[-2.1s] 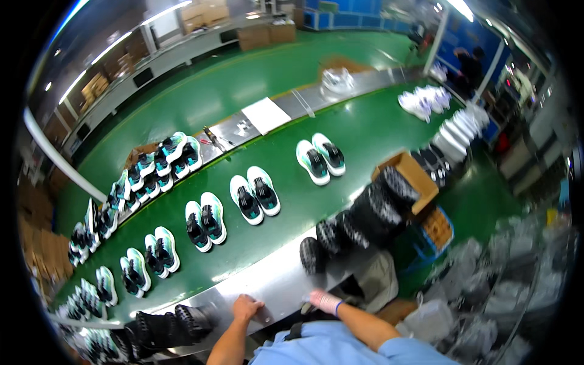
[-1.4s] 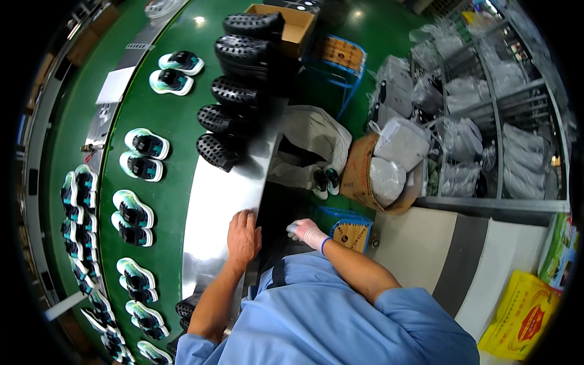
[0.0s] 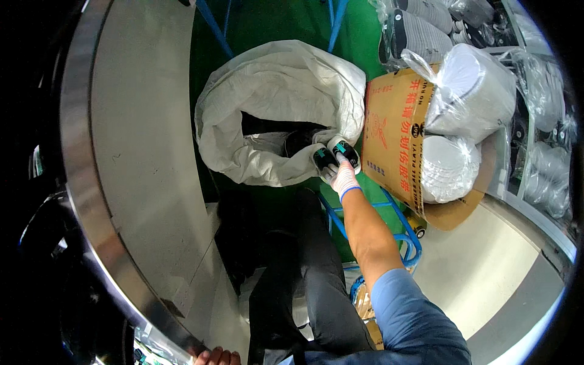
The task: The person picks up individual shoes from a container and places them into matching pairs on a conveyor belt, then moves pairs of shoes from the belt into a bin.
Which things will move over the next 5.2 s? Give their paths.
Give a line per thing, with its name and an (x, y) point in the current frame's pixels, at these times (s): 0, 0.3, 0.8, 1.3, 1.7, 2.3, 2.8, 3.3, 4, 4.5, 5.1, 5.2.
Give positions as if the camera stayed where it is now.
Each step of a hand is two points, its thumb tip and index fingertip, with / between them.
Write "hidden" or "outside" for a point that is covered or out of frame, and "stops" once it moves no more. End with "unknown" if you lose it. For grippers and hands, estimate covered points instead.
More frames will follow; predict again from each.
white, teal and black sneaker: (324, 162) (322, 160) (330, 174) (347, 321) outside outside (177, 346) (160, 338) (177, 345) (172, 346) stops
white, teal and black sneaker: (345, 153) (340, 152) (346, 167) (370, 318) hidden outside (142, 363) (132, 350) (144, 339) (140, 355) stops
left hand: (232, 360)/(234, 356) (233, 364)/(235, 359) (238, 363)/(238, 354) (289, 364)/(280, 332) outside outside/(165, 356) outside/(185, 344) (158, 354)/(160, 336) (199, 359)/(180, 357) (193, 361)/(175, 356) (199, 352)/(189, 340) (199, 353)/(188, 342)
right hand: (338, 150)/(334, 159) (330, 146)/(325, 153) (339, 177)/(341, 174) (370, 342)/(370, 316) unknown

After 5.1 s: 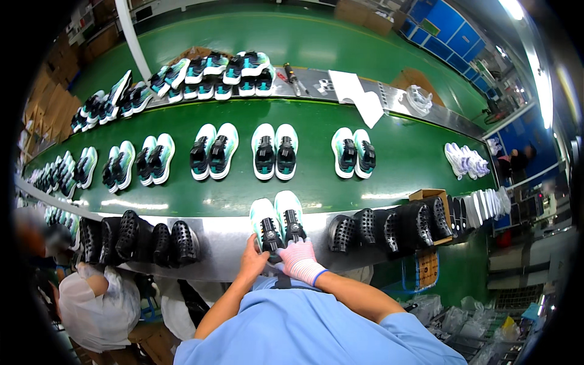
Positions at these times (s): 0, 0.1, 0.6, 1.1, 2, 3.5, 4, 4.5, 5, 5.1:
white, teal and black sneaker: (266, 229) (267, 229) (268, 232) (269, 232) (272, 232) (274, 230) (275, 230) (249, 191) (379, 133) (383, 145)
white, teal and black sneaker: (291, 220) (291, 220) (291, 221) (286, 223) (284, 225) (283, 225) (287, 225) (280, 184) (404, 122) (405, 134)
left hand: (268, 254)/(256, 236) (267, 253)/(255, 236) (253, 257)/(243, 240) (256, 268)/(244, 247) (258, 267)/(246, 246) (253, 259)/(248, 244) (252, 258)/(247, 243) (253, 269)/(242, 247) (252, 272)/(240, 249) (251, 274)/(239, 249)
right hand: (281, 266)/(285, 257) (279, 266)/(286, 258) (275, 266)/(285, 256) (277, 266)/(286, 254) (279, 265)/(290, 252) (282, 264)/(290, 248) (283, 264)/(292, 249) (263, 216)/(270, 211) (382, 146)/(387, 145) (385, 154)/(391, 154)

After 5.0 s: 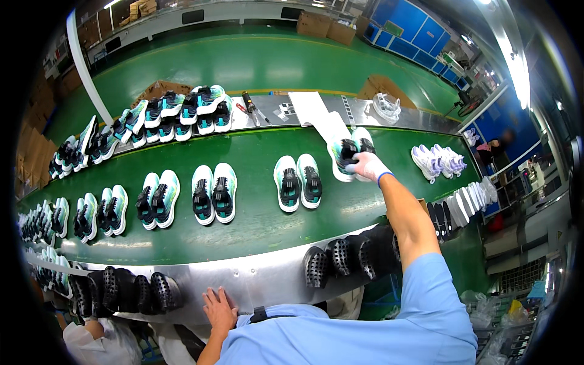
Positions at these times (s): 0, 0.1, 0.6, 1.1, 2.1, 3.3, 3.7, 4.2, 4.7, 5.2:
white, teal and black sneaker: (342, 155) (350, 165) (344, 178) (343, 179) (330, 187) stops
white, teal and black sneaker: (364, 145) (369, 157) (361, 170) (360, 173) (347, 191) stops
left hand: (236, 311)/(220, 290) (235, 313)/(219, 291) (235, 314)/(218, 290) (235, 311)/(219, 288) (237, 304)/(222, 284) (234, 293)/(225, 283) (238, 296)/(228, 282) (234, 301)/(230, 283) stops
right hand: (347, 169)/(353, 166) (353, 176)/(359, 174) (354, 199)/(356, 191) (354, 198)/(358, 193) (337, 174)/(345, 171) outside outside/(165, 364) (273, 293)/(267, 278) stops

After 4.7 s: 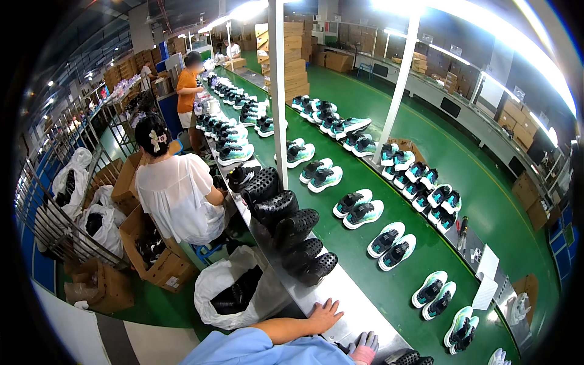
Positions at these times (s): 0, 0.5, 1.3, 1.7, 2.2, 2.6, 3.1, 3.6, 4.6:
right hand: (350, 345)/(364, 333) (350, 344)/(364, 332) (350, 345)/(364, 333) (351, 345)/(364, 333) (360, 326)/(355, 327) (365, 329)/(356, 329) (371, 324)/(359, 330) stops

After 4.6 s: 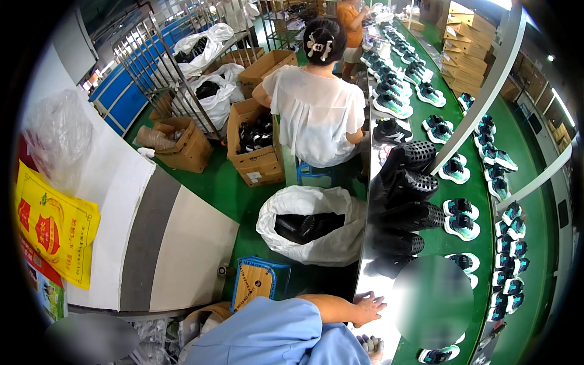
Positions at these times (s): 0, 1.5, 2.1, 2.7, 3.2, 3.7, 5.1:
left hand: (354, 325)/(377, 315) (352, 309)/(373, 308) (350, 307)/(372, 304) unknown
right hand: (383, 337)/(371, 336) (374, 333)/(362, 328) (375, 331)/(364, 325) (376, 329)/(363, 324) (375, 329)/(363, 323) (375, 329)/(363, 324) (373, 334)/(361, 330)

